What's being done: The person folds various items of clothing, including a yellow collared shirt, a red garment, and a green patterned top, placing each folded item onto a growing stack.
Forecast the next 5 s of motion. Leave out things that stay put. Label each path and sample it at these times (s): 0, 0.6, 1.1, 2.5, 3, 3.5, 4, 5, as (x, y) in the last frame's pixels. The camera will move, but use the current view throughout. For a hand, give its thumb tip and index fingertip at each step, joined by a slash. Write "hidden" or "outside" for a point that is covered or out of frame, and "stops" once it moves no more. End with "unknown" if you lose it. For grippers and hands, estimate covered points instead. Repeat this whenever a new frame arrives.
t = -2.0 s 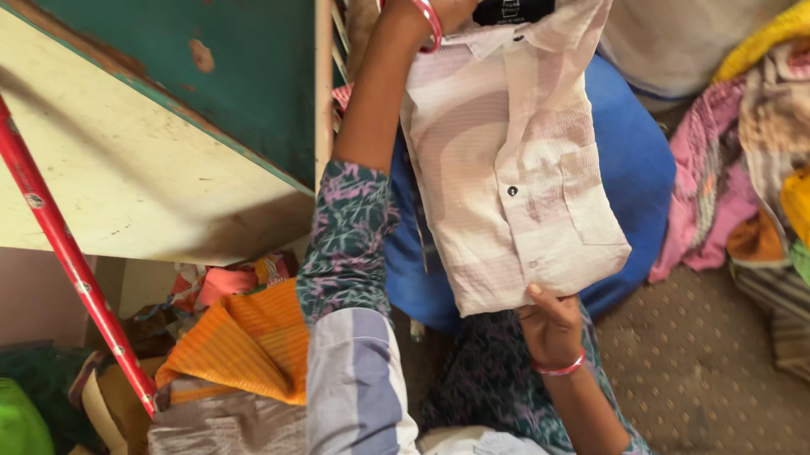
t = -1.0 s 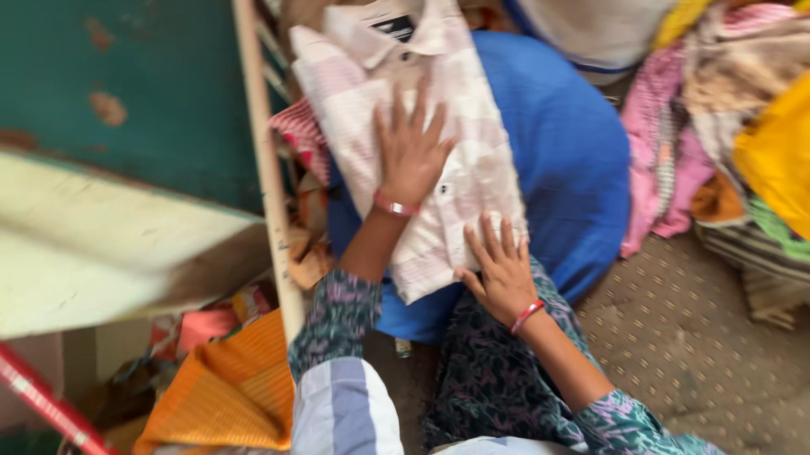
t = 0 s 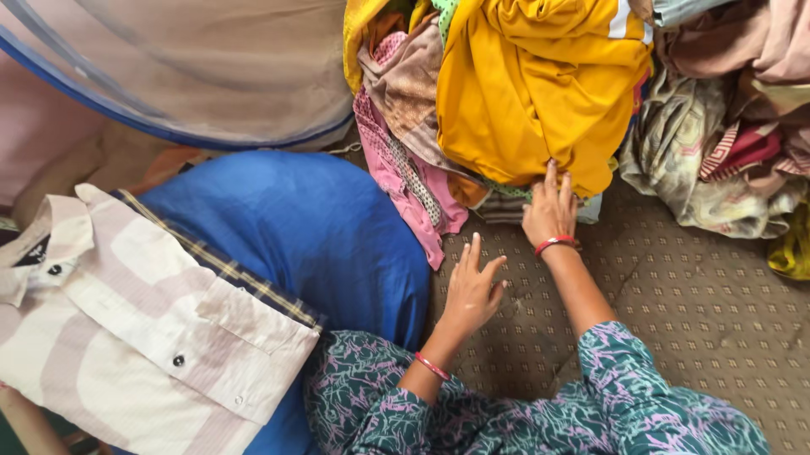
yellow t-shirt with white stripes: (538, 88) (551, 175) (556, 297) (632, 281) (622, 320) (616, 359) (620, 314) (640, 314)
left hand: (506, 285)/(503, 255) (470, 277)/(464, 254) outside/(579, 453) (558, 406)/(581, 375) (473, 352)/(457, 320) (420, 361)/(422, 340) (476, 264)/(476, 265) (357, 186)/(359, 174)
right hand: (526, 208)/(536, 186) (521, 408)/(509, 377) (594, 421)/(572, 382) (808, 391)/outside (790, 417)/(782, 392) outside/(799, 381) outside/(773, 329) outside/(579, 441)

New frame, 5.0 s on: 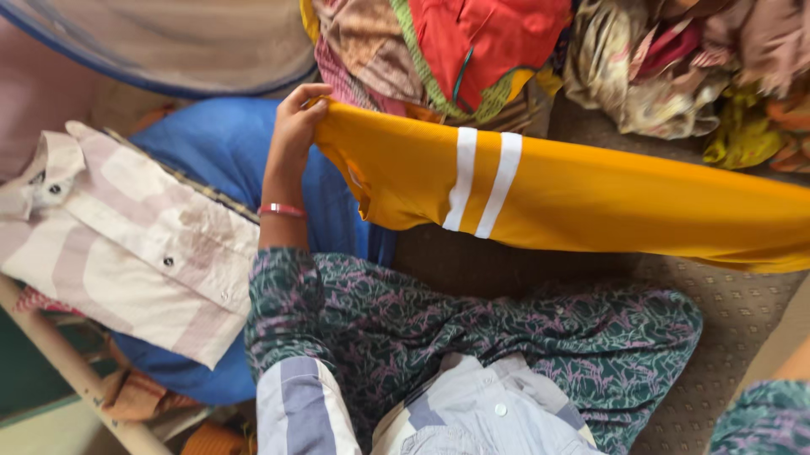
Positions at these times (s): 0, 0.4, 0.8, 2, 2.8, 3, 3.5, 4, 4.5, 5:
yellow t-shirt with white stripes: (570, 190) (632, 16) (579, 169) (549, 203) (527, 201) (523, 198) (522, 193) (530, 198) (528, 197) (501, 186)
left hand: (323, 101)/(324, 91) outside (353, 187)/(363, 178) (392, 243)/(390, 244) (393, 235)/(388, 228) (398, 239)/(389, 234) (383, 237)/(382, 241) (385, 240)/(379, 243) (420, 235)/(417, 226) (430, 231)/(425, 219)
right hand: (528, 330)/(529, 309) (590, 252)/(592, 239) (736, 251)/(742, 245) (649, 240)/(664, 233) (471, 267)/(471, 259) (477, 260)/(476, 252) (484, 258)/(486, 256) (495, 263)/(495, 262) (477, 214)/(473, 206) (466, 119)/(461, 101)

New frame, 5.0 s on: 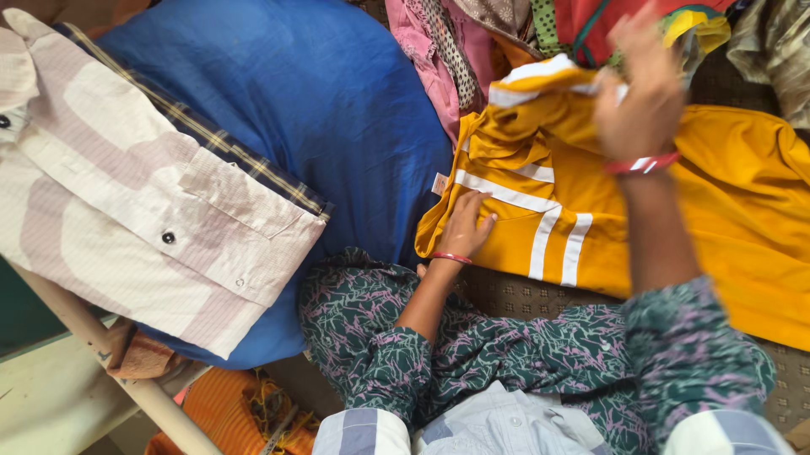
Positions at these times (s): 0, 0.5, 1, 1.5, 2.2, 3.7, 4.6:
yellow t-shirt with white stripes: (620, 196) (628, 217) (636, 207) (635, 205) (642, 215) (677, 199) (673, 238)
left hand: (492, 215)/(489, 195) (457, 190)/(464, 183) (472, 208)/(464, 196) (470, 229)/(448, 185) (470, 220)/(447, 181) (500, 94)/(511, 79) (457, 141)/(466, 117)
right hand: (610, 85)/(615, 54) (529, 174)/(546, 160) (548, 239)/(553, 231) (530, 231)/(541, 218) (535, 236)/(546, 220) outside (601, 220)/(605, 207)

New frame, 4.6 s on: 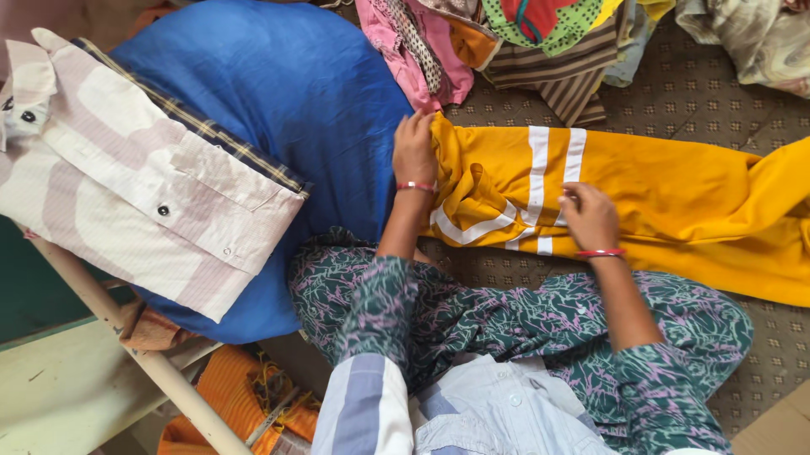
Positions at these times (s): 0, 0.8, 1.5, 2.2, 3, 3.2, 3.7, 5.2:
yellow t-shirt with white stripes: (614, 200) (587, 186) (616, 212) (616, 212) (584, 203) (597, 206) (586, 215) (582, 207)
left hand: (421, 138)/(426, 115) (417, 109)/(419, 112) (466, 140)/(473, 113) (584, 238)/(600, 230) (609, 282)/(642, 264) (607, 279)/(643, 264) (643, 266)/(648, 260) (563, 275)/(589, 246)
right hand: (563, 199)/(566, 186) (612, 141)/(619, 141) (626, 194)/(634, 176) (768, 281)/outside outside outside (657, 258)/(624, 265) (729, 243)/(762, 234)

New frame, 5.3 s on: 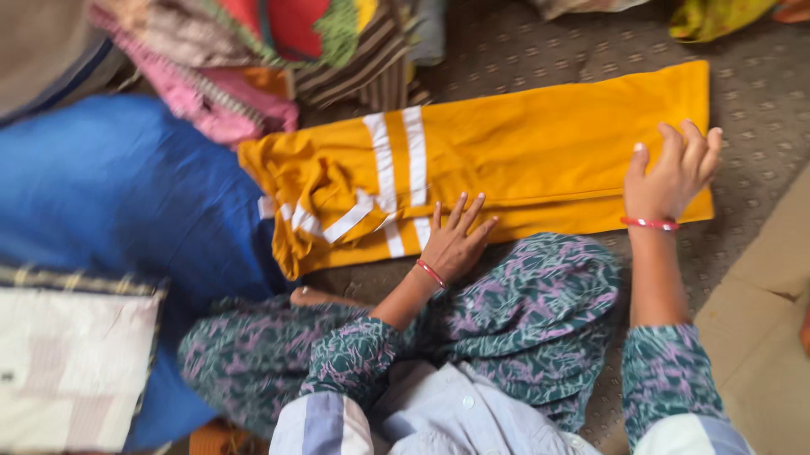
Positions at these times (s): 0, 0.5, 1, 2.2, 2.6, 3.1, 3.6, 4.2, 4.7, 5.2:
yellow t-shirt with white stripes: (481, 171) (496, 159) (482, 156) (495, 140) (496, 140) (500, 142) (495, 140) (422, 167) (403, 171) (368, 181)
left hand: (484, 245)/(494, 216) (337, 227)/(328, 213) (327, 207)/(319, 200) (345, 188)/(324, 164) (334, 195)/(328, 176) (507, 194)/(495, 155) (451, 161)/(466, 147) (368, 199)/(355, 175) (345, 211)/(321, 190) (291, 186)/(325, 145)
right hand: (635, 157)/(654, 135) (395, 209)/(389, 198) (368, 198)/(363, 194) (426, 184)/(430, 149) (453, 177)/(452, 152) (633, 127)/(676, 89) (617, 100)/(630, 70) (450, 181)/(449, 162) (480, 147)/(484, 139) (386, 251)/(355, 248)

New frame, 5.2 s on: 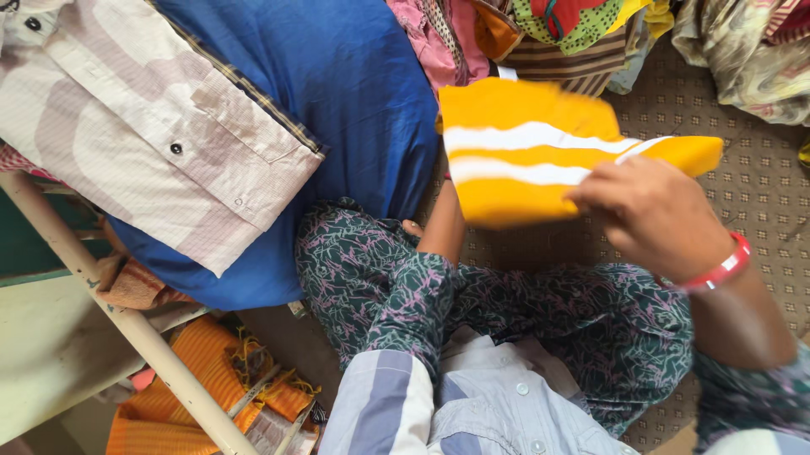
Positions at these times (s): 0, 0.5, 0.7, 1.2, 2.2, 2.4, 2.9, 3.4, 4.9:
yellow t-shirt with white stripes: (544, 149) (557, 164) (558, 170) (555, 170) (559, 225) (506, 200) (131, 103) (101, 116) (101, 116)
left hand: (444, 115)/(489, 100) (455, 158)/(449, 153) (456, 166)/(445, 152) (517, 234)/(520, 249) (494, 175)/(501, 167) (443, 131)/(451, 132) outside (140, 61)/(102, 27) (515, 196)/(517, 150)
right hand: (597, 209)/(574, 192) (608, 227)/(620, 203) (580, 231)/(620, 210) (602, 227)/(615, 225) (610, 234)/(597, 202) (557, 211)/(547, 178) (260, 188)/(273, 149) (179, 159)/(148, 100) (498, 199)/(511, 156)

